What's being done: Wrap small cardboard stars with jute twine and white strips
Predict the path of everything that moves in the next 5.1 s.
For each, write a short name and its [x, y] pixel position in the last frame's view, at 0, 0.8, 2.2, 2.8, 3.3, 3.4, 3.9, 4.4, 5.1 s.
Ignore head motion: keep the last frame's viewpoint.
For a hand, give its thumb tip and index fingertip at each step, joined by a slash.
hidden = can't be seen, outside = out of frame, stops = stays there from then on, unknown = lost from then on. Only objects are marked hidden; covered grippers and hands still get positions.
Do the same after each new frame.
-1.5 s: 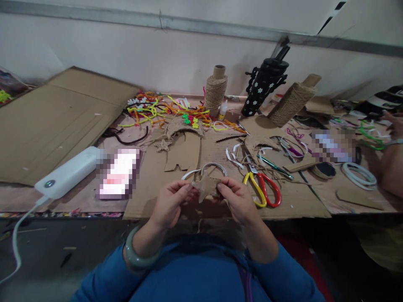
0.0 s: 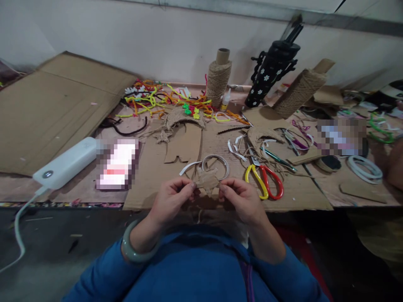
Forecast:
small cardboard star: [207, 181] [193, 180] [203, 183] [203, 183] [197, 185] [195, 185] [192, 193] [194, 189] [189, 177]
left hand: [196, 183]/[197, 191] [184, 179]/[185, 186] [195, 190]/[195, 196] [187, 182]/[190, 190] [185, 185]/[186, 189] [183, 184]/[184, 188] [182, 186]/[181, 192] [184, 183]/[188, 186] [184, 171]/[185, 182]
right hand: [219, 185]/[219, 188] [199, 193]/[203, 197] [210, 174]/[214, 178] [214, 182]/[217, 187] [204, 191]/[210, 197] [202, 192]/[208, 198] [208, 193]/[205, 189] [202, 167]/[198, 165] [196, 169]/[189, 169]

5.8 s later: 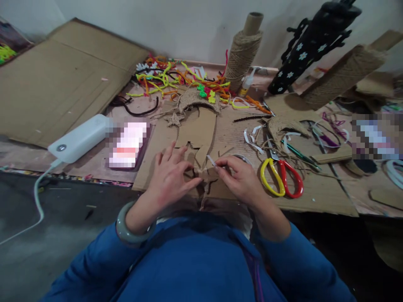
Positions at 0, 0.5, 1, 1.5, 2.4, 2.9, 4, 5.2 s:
small cardboard star: [205, 177] [198, 181] [195, 196] [189, 206] [192, 154] [200, 156] [207, 159] [209, 163]
thin roll of white tape: [234, 164] [239, 167] [232, 171] [232, 172] [237, 161] [240, 159] [238, 161] [240, 164]
left hand: [197, 178]/[192, 172] [189, 185]/[185, 182] [192, 202]/[194, 209] [184, 208]/[180, 207] [189, 151]/[183, 151] [203, 153]/[197, 151] [204, 164]/[208, 157] [202, 166]/[210, 158]
right hand: [217, 168]/[212, 168] [209, 179]/[202, 177] [206, 183]/[199, 184] [213, 174]/[201, 172] [207, 180]/[204, 184] [210, 163]/[205, 165] [209, 162]/[206, 166] [211, 166]/[206, 169]

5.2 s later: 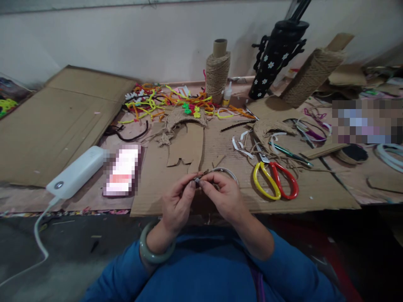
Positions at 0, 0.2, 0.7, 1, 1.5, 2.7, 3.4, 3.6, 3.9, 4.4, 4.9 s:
left hand: [192, 183]/[198, 174] [196, 183]/[199, 174] [195, 182]/[199, 177] [195, 184]/[198, 178] [183, 172]/[186, 170] [187, 168]/[185, 170] [187, 167]/[185, 169] [188, 167]/[185, 169] [188, 169]/[187, 170] [197, 173]/[194, 173] [204, 181]/[202, 181]
right hand: [200, 181]/[196, 185] [201, 182]/[197, 185] [201, 184]/[193, 187] [203, 184]/[197, 187] [202, 189]/[199, 192] [204, 184]/[202, 188] [206, 179]/[204, 184] [204, 180]/[204, 184] [205, 179]/[205, 184] [208, 180]/[210, 186] [210, 183]/[208, 187]

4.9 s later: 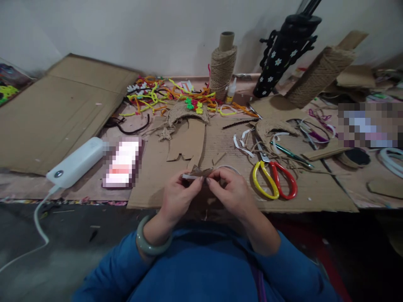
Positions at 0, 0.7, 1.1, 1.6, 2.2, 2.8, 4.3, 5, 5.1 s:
small cardboard star: [198, 174] [194, 184] [187, 163] [187, 167] [193, 176] [192, 171] [195, 176] stops
thin roll of white tape: [225, 174] [227, 168] [228, 163] [230, 161] [238, 161] stops
left hand: [203, 177]/[201, 177] [199, 185]/[203, 185] [193, 163]/[193, 165] [195, 168]/[193, 169] [203, 177]/[200, 176] [184, 163]/[190, 166] [193, 174]/[197, 170] [197, 177]/[197, 175] [197, 177]/[197, 175]
right hand: [209, 179]/[207, 183] [206, 173]/[203, 175] [223, 156]/[214, 154] [221, 146]/[216, 146] [204, 162]/[200, 158] [193, 163]/[192, 166] [194, 169]/[192, 169] [194, 172]/[193, 169] [195, 173]/[193, 171]

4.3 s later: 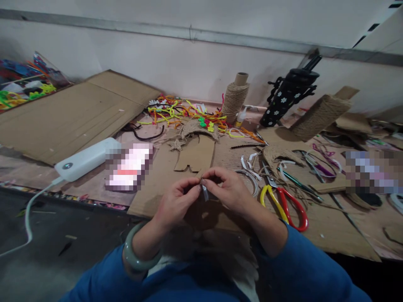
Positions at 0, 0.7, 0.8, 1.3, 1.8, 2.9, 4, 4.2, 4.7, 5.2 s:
small cardboard star: [203, 189] [204, 189] [204, 189] [205, 191] [205, 188] [201, 181] stops
right hand: [204, 181]/[201, 181] [204, 183]/[202, 181] [204, 185]/[202, 182] [205, 182]/[205, 185] [210, 171]/[206, 176] [205, 178]/[203, 181] stops

